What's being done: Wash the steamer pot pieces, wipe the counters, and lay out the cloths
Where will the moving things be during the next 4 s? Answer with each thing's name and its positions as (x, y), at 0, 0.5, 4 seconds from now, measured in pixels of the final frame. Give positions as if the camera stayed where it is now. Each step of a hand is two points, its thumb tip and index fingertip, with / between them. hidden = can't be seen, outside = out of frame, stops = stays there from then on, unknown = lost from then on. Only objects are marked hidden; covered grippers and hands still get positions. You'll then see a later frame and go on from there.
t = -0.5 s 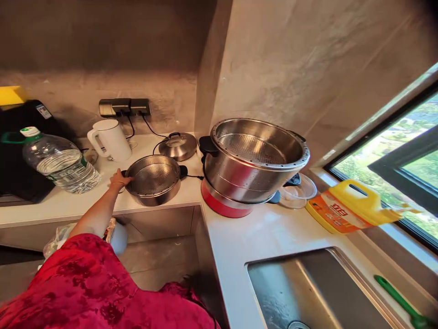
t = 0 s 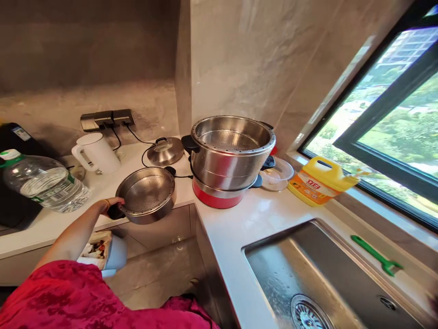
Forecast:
perforated steamer tray with black handles: (146, 194) (202, 246) outside
left hand: (131, 202)/(123, 204) (168, 270)/(162, 270) outside

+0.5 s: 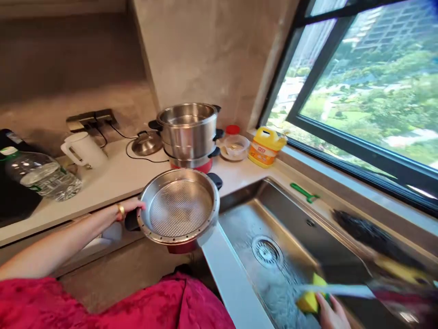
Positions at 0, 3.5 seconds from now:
perforated steamer tray with black handles: (179, 207) (307, 299)
yellow-green sponge: (313, 294) outside
left hand: (146, 212)/(142, 213) (284, 277)/(301, 282)
right hand: (308, 287)/(313, 284) (363, 321)/(355, 305)

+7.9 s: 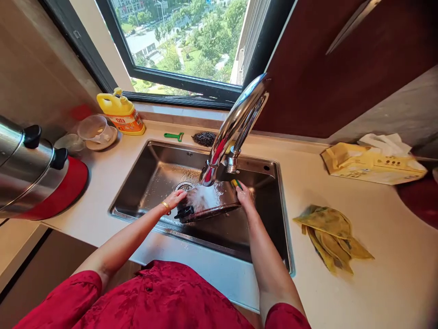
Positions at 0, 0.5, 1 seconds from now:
yellow-green sponge: (235, 185) (192, 180) (225, 181)
left hand: (186, 193)/(184, 200) (189, 194)/(191, 179) (185, 198)/(189, 176)
right hand: (237, 184)/(235, 179) (196, 187)/(193, 178) (228, 186)/(225, 179)

